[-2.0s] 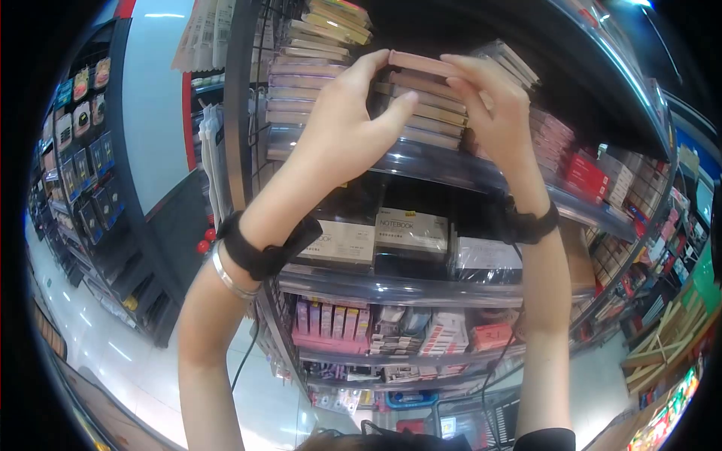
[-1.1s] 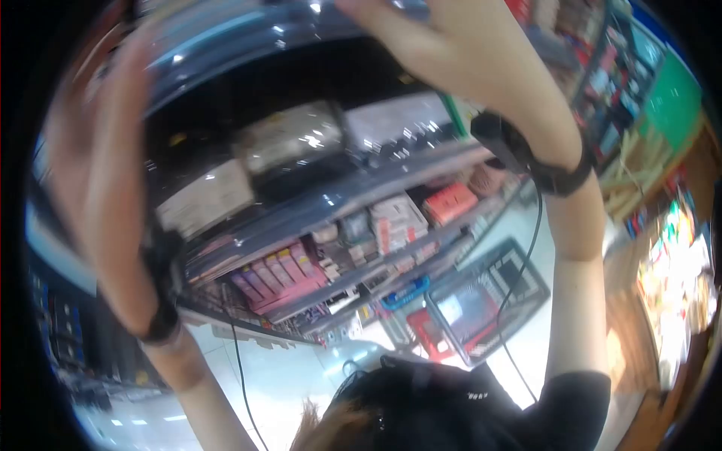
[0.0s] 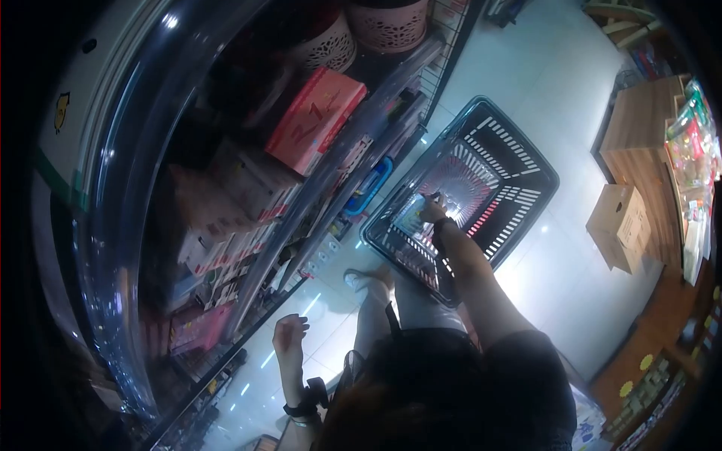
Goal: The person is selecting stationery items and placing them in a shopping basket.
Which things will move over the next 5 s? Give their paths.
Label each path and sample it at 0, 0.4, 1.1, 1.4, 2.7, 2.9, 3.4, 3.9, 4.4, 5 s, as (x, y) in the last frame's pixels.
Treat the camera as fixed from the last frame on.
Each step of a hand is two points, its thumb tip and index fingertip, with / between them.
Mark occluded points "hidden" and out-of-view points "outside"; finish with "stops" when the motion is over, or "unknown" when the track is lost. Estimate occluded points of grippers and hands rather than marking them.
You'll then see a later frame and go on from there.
blue spiral notebook: (420, 214) (418, 223) (232, 409) outside hidden hidden hidden hidden hidden hidden
blue spiral notebook: hidden hidden hidden hidden (413, 222) (413, 222) (413, 222) (414, 214) (367, 310) (171, 437)
left hand: (299, 324)/(297, 317) (316, 318)/(315, 310) (243, 431)/(235, 409) outside unknown
right hand: (419, 214)/(428, 190) (414, 230)/(421, 218) (244, 407)/(203, 401) outside unknown

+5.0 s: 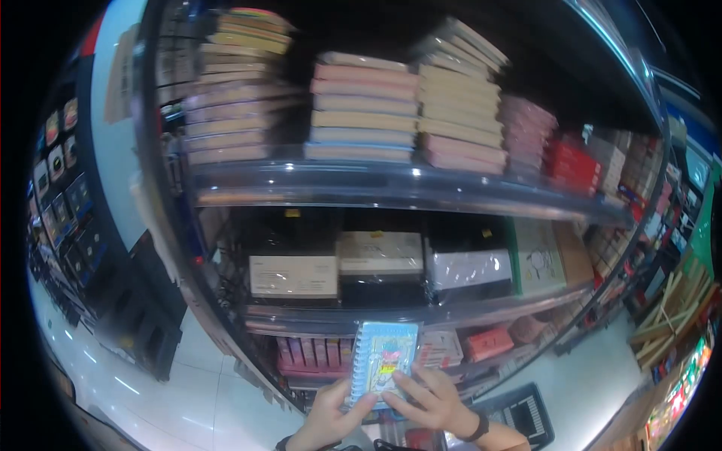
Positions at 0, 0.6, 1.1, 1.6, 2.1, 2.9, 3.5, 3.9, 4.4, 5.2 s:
blue spiral notebook: (384, 363) (386, 22) (358, 53) hidden hidden hidden hidden (366, 51) hidden hidden
purple spiral notebook: hidden hidden hidden (453, 434) (453, 434) (467, 421) (446, 410) (385, 391) (298, 170) hidden
left hand: (370, 398)/(374, 379) (319, 408)/(318, 385) (316, 397)/(319, 389) (390, 412)/(391, 409) (442, 416)/(442, 418) (443, 431)/(441, 422) (427, 425)/(419, 400) (342, 415)/(345, 406) (291, 257)/(258, 149) (356, 21)/(322, 31)
right hand: (401, 400)/(387, 393) (453, 43)/(449, 12) (389, 56)/(384, 45) (501, 368)/(503, 358) (467, 438)/(469, 438) (470, 423)/(477, 420) (455, 390)/(462, 379) (395, 445)/(407, 401) (370, 258)/(404, 132) (394, 20)/(405, 47)

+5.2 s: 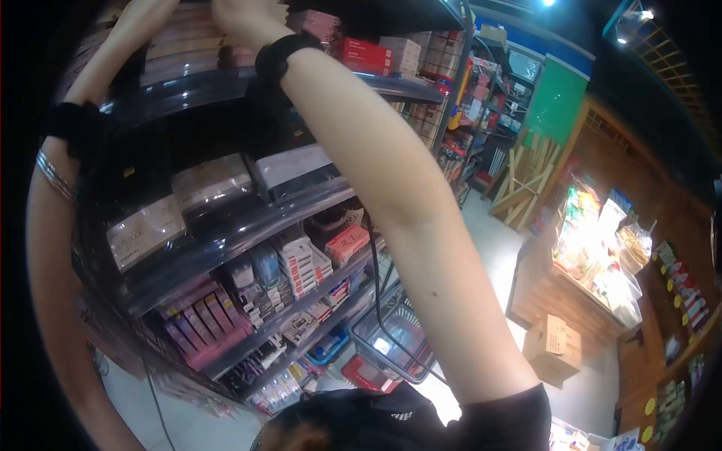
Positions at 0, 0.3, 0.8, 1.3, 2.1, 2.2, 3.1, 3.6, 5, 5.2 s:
left hand: outside outside outside outside (176, 18)/(154, 7) (171, 21)/(151, 6) (163, 37)/(150, 19) (113, 55)/(113, 61) (95, 82)/(89, 67) (97, 89)/(91, 72)
right hand: outside outside outside outside outside outside (125, 34)/outside unknown

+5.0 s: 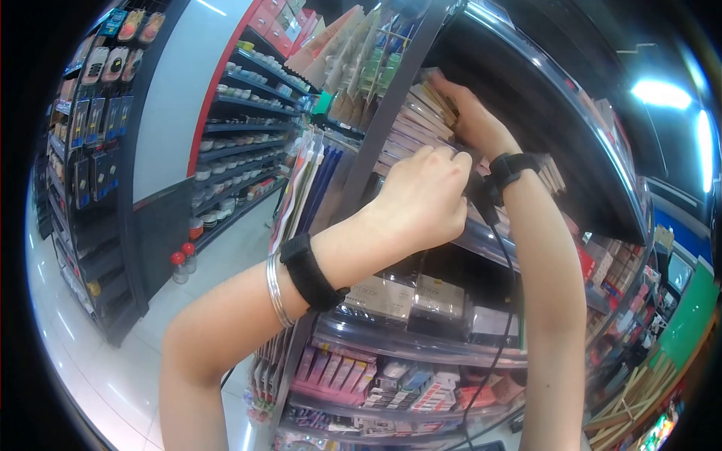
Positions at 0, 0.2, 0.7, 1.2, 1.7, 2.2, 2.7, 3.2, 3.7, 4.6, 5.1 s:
purple spiral notebook: hidden hidden hidden hidden outside outside outside outside (470, 418) (594, 193) (562, 163)
left hand: (460, 196)/(456, 175) (459, 204)/(456, 181) (452, 207)/(449, 186) (466, 217)/(463, 193) (447, 450)/(462, 433) outside outside outside (455, 440)/(454, 437) (435, 413)/(436, 398) (364, 421)/(372, 418)
right hand: (439, 78)/(428, 92) (447, 79)/(432, 89) (459, 81)/(446, 95) (529, 94)/(510, 100) (516, 421)/(521, 412) outside outside outside (482, 421)/(504, 402) (599, 212)/(603, 199) (568, 176)/(569, 167)

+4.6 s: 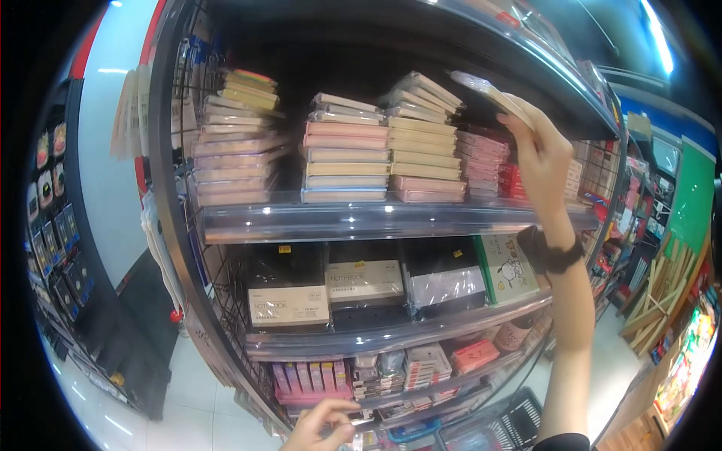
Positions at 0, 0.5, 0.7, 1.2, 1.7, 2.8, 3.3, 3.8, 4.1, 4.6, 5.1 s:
purple spiral notebook: (491, 95) (440, 74) (433, 81) (426, 81) (413, 80) (416, 58) (417, 65) (415, 65) (417, 69) (413, 63) (421, 65)
pair of pale blue spiral notebooks: (430, 92) (430, 92) (430, 92) (430, 92) (407, 94) (411, 73) (411, 77) (410, 78) (412, 80) (411, 77) (418, 79)
left hand: (353, 426)/(355, 407) (310, 433)/(319, 428) (301, 436)/(309, 432) (296, 428)/(305, 426) (287, 436)/(298, 434) (296, 445)/(300, 439) (303, 447)/(308, 443) (301, 449)/(306, 446) (299, 449)/(305, 446) stops
right hand: (510, 119)/(511, 98) (453, 87)/(454, 76) (445, 91)/(448, 88) (424, 86)/(433, 90) (398, 80)/(425, 78) (419, 71)/(434, 71) (420, 85)/(430, 72) (417, 84)/(430, 65) (421, 88)/(429, 76) (427, 80)/(433, 72) (433, 72)/(433, 70)

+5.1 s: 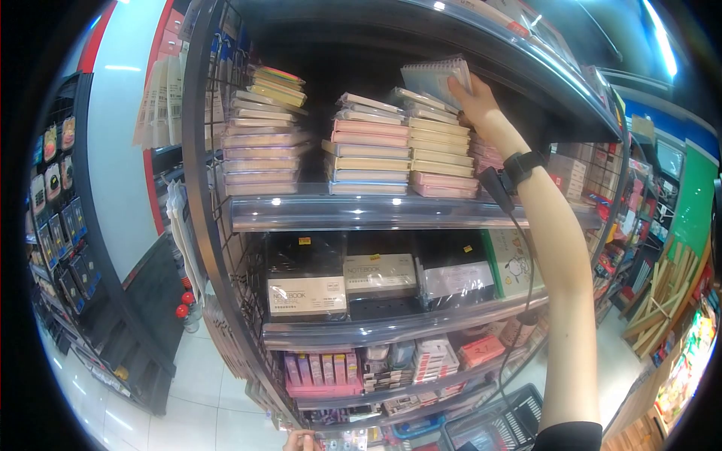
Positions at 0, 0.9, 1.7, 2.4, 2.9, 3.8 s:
purple spiral notebook: (438, 70) (434, 55) (360, 61) (365, 79) (376, 84) (376, 84)
pair of pale blue spiral notebooks: (434, 82) (430, 71) (360, 78) (365, 90) (374, 93) (374, 93)
left hand: (309, 436)/(315, 434) (315, 434)/(320, 431) (309, 439)/(314, 437) (304, 436)/(308, 434) (312, 429)/(315, 426) (411, 421)/(411, 418)
right hand: (449, 77)/(448, 75) (450, 71)/(455, 59) (373, 81)/(387, 63) (370, 83)/(374, 79) (412, 97)/(412, 88) (562, 339)/(566, 331)

